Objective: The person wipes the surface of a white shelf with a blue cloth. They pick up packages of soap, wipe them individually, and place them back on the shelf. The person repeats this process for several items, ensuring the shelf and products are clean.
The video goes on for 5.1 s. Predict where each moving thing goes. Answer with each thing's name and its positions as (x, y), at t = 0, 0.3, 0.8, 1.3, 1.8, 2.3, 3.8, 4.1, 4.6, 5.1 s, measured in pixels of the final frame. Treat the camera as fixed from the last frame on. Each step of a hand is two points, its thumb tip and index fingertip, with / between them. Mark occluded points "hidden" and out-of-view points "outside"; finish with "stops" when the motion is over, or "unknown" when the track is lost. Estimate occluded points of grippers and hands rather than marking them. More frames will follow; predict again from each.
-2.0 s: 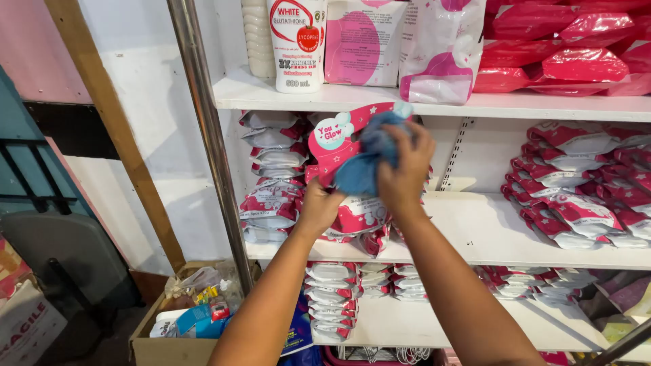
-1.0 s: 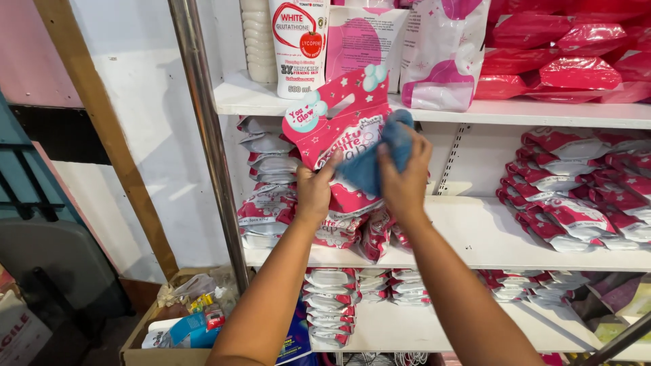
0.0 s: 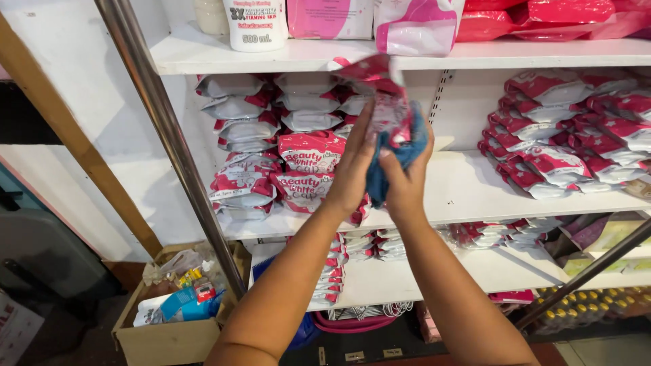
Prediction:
blue cloth: (395, 158) (376, 139) (346, 128) (340, 146) (402, 141) (375, 165) (348, 188) stops
pink and white soap pack: (384, 112) (357, 74) (355, 95) (281, 73) (297, 117) (308, 116) (289, 170) (292, 169) (313, 150) (373, 139)
left hand: (373, 135)/(371, 103) (323, 131)/(362, 130) (319, 150)/(335, 139) (257, 126)/(299, 113) (270, 146)/(307, 120) (292, 141)/(316, 123) (288, 178)/(283, 163) (274, 162)/(277, 154) (324, 155)/(315, 136) (356, 153)/(305, 135)
right hand: (387, 150)/(413, 119) (345, 162)/(355, 122) (327, 146)/(310, 104) (322, 181)/(300, 155) (406, 140)/(431, 116) (363, 171)/(363, 153) (312, 131)/(305, 106) (325, 177)/(303, 164) (321, 195)/(338, 149) (382, 146)/(381, 141)

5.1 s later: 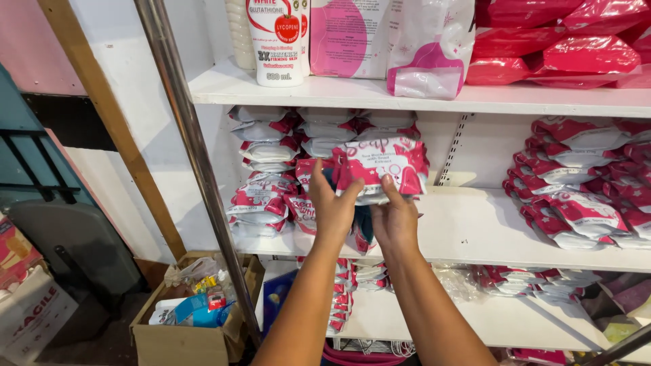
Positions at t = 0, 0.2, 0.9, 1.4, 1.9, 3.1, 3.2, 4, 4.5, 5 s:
pink and white soap pack: (379, 170) (379, 176) (374, 188) (360, 193) (362, 193) (590, 203) (594, 202) stops
left hand: (362, 182)/(316, 161) (368, 189)/(343, 174) (366, 204)/(341, 185) (349, 209)/(327, 190) (350, 209)/(329, 188) (602, 217)/(569, 192) (607, 216)/(576, 195) (600, 213)/(567, 194) (606, 214)/(571, 194) (597, 218)/(558, 200)
right hand: (386, 178)/(387, 172) (394, 184)/(386, 182) (408, 200)/(398, 202) (392, 210)/(385, 212) (391, 212)/(385, 212) (634, 216)/(622, 230) (640, 216)/(634, 234) (629, 215)/(629, 236) (631, 215)/(616, 230) (629, 224)/(624, 234)

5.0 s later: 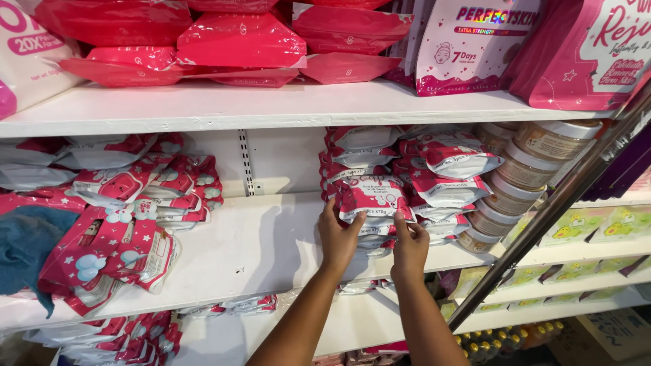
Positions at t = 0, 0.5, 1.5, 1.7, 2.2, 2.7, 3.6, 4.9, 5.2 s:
blue cloth: (28, 247) (28, 247) (28, 247) (28, 247) (28, 247) (28, 247) (37, 245) outside outside
pink and white soap pack: (372, 200) (349, 204) stops
left hand: (363, 215)/(332, 198) (358, 225)/(352, 186) (157, 270)/(132, 221) (91, 290)/(60, 240) outside outside outside outside outside
right hand: (398, 216)/(401, 225) (373, 226)/(371, 188) (180, 260)/(178, 215) (114, 279)/(106, 232) outside outside (12, 257)/(2, 221) outside outside

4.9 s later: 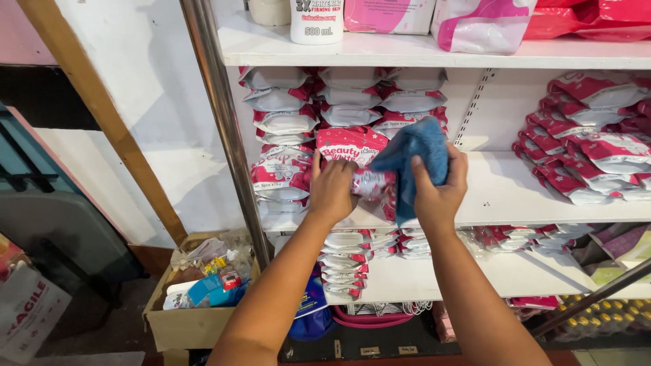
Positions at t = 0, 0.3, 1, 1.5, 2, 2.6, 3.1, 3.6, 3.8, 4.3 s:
blue cloth: (415, 161) (417, 162) (451, 156) (414, 180) (447, 158) (418, 167) (392, 136) (427, 117) (413, 124) (413, 160)
pink and white soap pack: (364, 184) (366, 148) (390, 137) (398, 117) (399, 141) (367, 161) (383, 149) (384, 152) (372, 142) (348, 144)
left hand: (357, 194)/(355, 167) (369, 150)/(337, 145) (396, 141)/(373, 134) (390, 127)/(378, 114) (358, 120)/(376, 129) (341, 133)/(332, 147) (347, 143)/(362, 151) (362, 147)/(368, 163) (337, 139)/(354, 143) (311, 146)/(331, 146)
right hand: (415, 159)/(435, 143) (408, 167)/(429, 145) (411, 144)/(421, 115) (407, 161)/(433, 121) (419, 167)/(454, 142) (415, 187)/(393, 148) (372, 159)/(370, 129) (401, 123)/(397, 88) (407, 132)/(408, 98) (415, 141)/(407, 115)

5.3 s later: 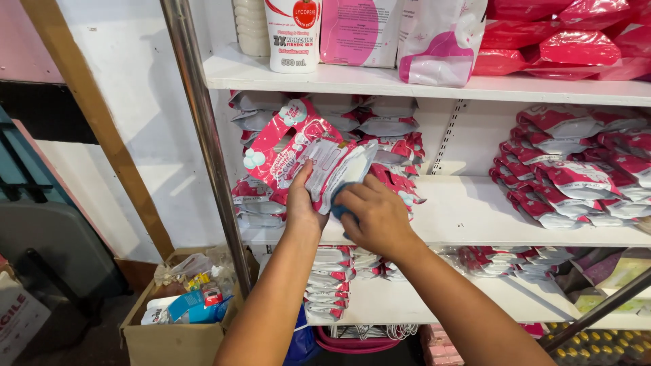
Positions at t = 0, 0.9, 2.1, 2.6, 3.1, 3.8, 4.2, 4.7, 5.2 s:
blue cloth: (348, 198) (352, 189) (321, 219) stops
pink and white soap pack: (310, 161) (294, 154) (275, 163) (295, 172) (349, 149) (470, 178) (511, 187) (498, 179) (525, 177)
left hand: (307, 161)/(320, 154) (295, 154)/(298, 149) (291, 167)/(272, 141) (296, 155)/(287, 145) (325, 167)/(311, 141) (444, 196)/(408, 177) (484, 202)/(441, 178) (477, 189)/(439, 168) (506, 188)/(470, 168)
right hand: (345, 216)/(338, 205) (353, 207)/(348, 194) (304, 158)/(297, 126) (306, 213)/(304, 159) (331, 187)/(355, 159) (485, 186)/(468, 175) (532, 205)/(509, 193) (513, 198)/(500, 193) (537, 195)/(525, 194)

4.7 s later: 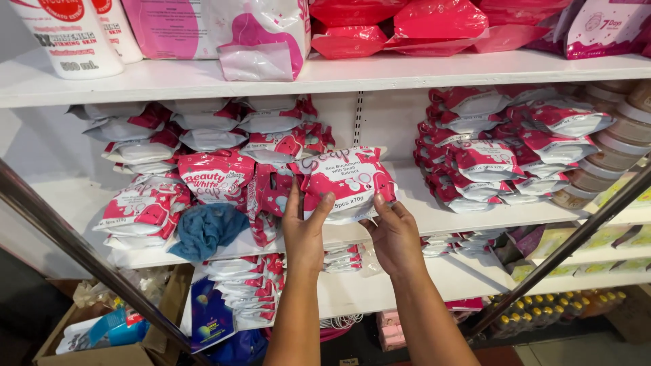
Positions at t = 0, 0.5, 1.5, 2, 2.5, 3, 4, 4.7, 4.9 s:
pink and white soap pack: (346, 184) (383, 177) (532, 141) (524, 142) (547, 138) stops
left hand: (330, 196)/(304, 172) (370, 189)/(345, 166) (523, 148)/(499, 132) (509, 152)/(475, 142) (529, 168)/(524, 135) (515, 166)/(518, 134) (369, 212)/(358, 170) (332, 276)/(312, 226) (314, 278)/(289, 228)
right hand: (382, 197)/(374, 192) (414, 190)/(406, 188) (544, 153)/(540, 169) (540, 150)/(532, 168) (543, 166)/(556, 138) (525, 166)/(529, 138) (385, 217)/(394, 173) (351, 264)/(350, 217) (342, 268)/(341, 223)

